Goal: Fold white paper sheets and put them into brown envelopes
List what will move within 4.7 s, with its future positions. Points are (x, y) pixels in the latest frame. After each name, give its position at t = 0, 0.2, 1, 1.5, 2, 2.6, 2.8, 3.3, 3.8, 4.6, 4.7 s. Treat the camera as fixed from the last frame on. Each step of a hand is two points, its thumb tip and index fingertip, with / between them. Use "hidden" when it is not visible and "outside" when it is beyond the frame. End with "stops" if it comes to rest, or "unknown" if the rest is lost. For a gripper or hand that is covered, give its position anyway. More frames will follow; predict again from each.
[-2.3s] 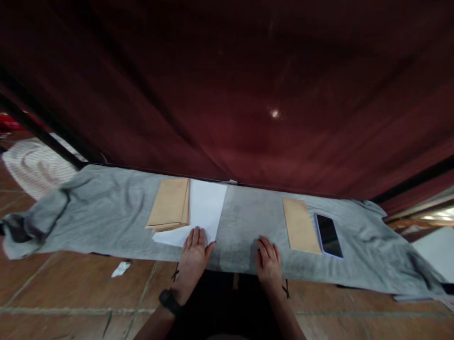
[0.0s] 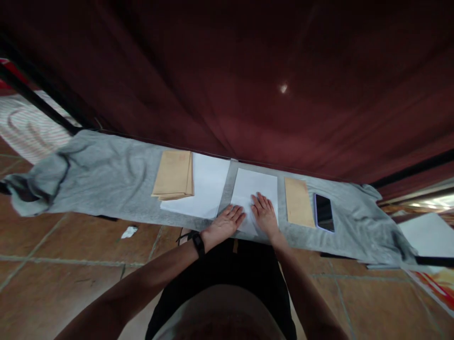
white paper sheet: (254, 199) (254, 200) (254, 200) (253, 200) (254, 201) (254, 203) (253, 202) (254, 201) (252, 210) (257, 194) (257, 195)
left hand: (234, 223)/(246, 217) (235, 223)/(245, 216) (235, 225)/(245, 219) (229, 225)/(244, 220) (221, 225)/(237, 218) (259, 213)/(263, 203) (252, 213)/(255, 201) (227, 230)/(239, 214) (218, 221)/(234, 218) (235, 198)/(231, 204) (234, 201)/(232, 205)
right hand: (253, 207)/(252, 196) (253, 205)/(253, 195) (255, 215)/(254, 203) (268, 241)/(262, 227) (273, 238)/(266, 226) (272, 239)/(265, 226) (271, 238)/(264, 226) (271, 235)/(265, 226) (277, 237)/(269, 229) (275, 208)/(270, 206) (274, 212)/(270, 210)

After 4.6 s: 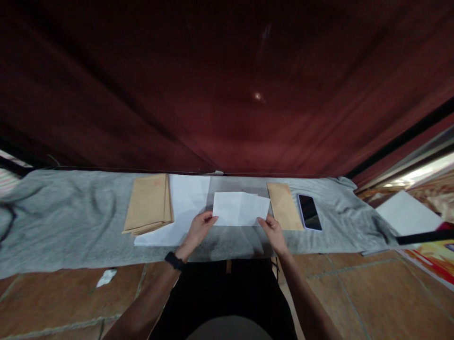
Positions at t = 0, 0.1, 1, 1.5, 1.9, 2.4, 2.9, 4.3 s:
left hand: (217, 218)/(215, 224) (217, 221)/(216, 225) (216, 215)/(214, 224) (215, 212)/(213, 215) (215, 212)/(213, 214) (215, 212)/(211, 209) (235, 220)/(234, 207) (230, 219)/(226, 206)
right hand: (260, 220)/(256, 218) (260, 225)/(256, 222) (260, 216)/(259, 221) (258, 213)/(259, 215) (256, 211)/(259, 204) (241, 218)/(243, 205) (242, 218)/(243, 206) (238, 212)/(238, 201)

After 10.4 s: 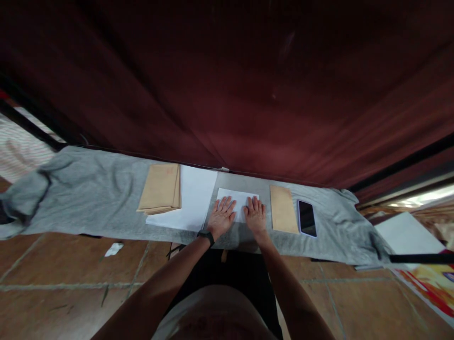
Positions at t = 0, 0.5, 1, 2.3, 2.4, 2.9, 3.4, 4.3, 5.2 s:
left hand: (234, 214)/(235, 203) (234, 214)/(235, 203) (236, 216)/(236, 203) (236, 216)/(234, 203) (236, 216)/(235, 203) (233, 212)/(234, 200) (223, 205)/(222, 194) (242, 229)/(243, 215) (237, 227)/(238, 212)
right hand: (246, 208)/(249, 199) (241, 208)/(242, 198) (243, 207)/(245, 197) (239, 194)/(238, 194) (240, 195)/(238, 194) (243, 194)/(244, 196) (252, 198)/(254, 202) (254, 209)/(251, 208) (246, 225)/(250, 213)

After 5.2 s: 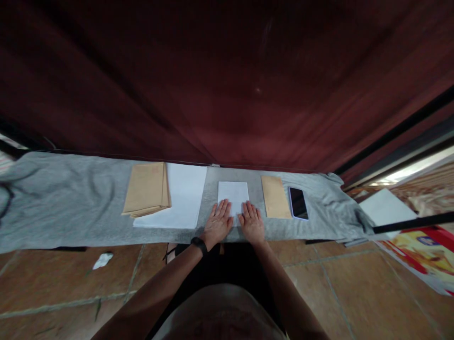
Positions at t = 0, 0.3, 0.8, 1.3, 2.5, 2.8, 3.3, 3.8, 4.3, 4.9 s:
left hand: (231, 219)/(231, 205) (228, 217)/(226, 204) (235, 214)/(236, 201) (230, 213)/(230, 201) (219, 197)/(220, 194) (222, 201)/(221, 199) (220, 202)/(217, 194) (220, 201)/(217, 194) (217, 201)/(216, 194) (233, 220)/(233, 207)

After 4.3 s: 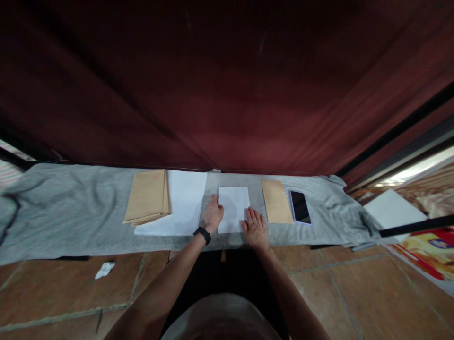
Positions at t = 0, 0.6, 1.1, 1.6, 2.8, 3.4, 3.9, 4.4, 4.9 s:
white paper sheet: (233, 209) (234, 209) (234, 209) (234, 207) (229, 219) (232, 213) (232, 214) (232, 213) (233, 210)
left hand: (218, 207)/(217, 199) (234, 226)/(234, 212) (232, 226)/(228, 211) (223, 217)/(216, 203) (210, 235)/(224, 224) (216, 237)/(228, 228) (220, 240)/(227, 235) (221, 235)/(223, 233) (219, 222)/(217, 227)
right hand: (244, 223)/(247, 210) (244, 224)/(246, 210) (249, 202)/(246, 200) (245, 196)/(247, 200) (252, 237)/(242, 226) (247, 237)/(238, 229) (247, 237)/(240, 233) (249, 233)/(244, 230) (248, 221)/(248, 225)

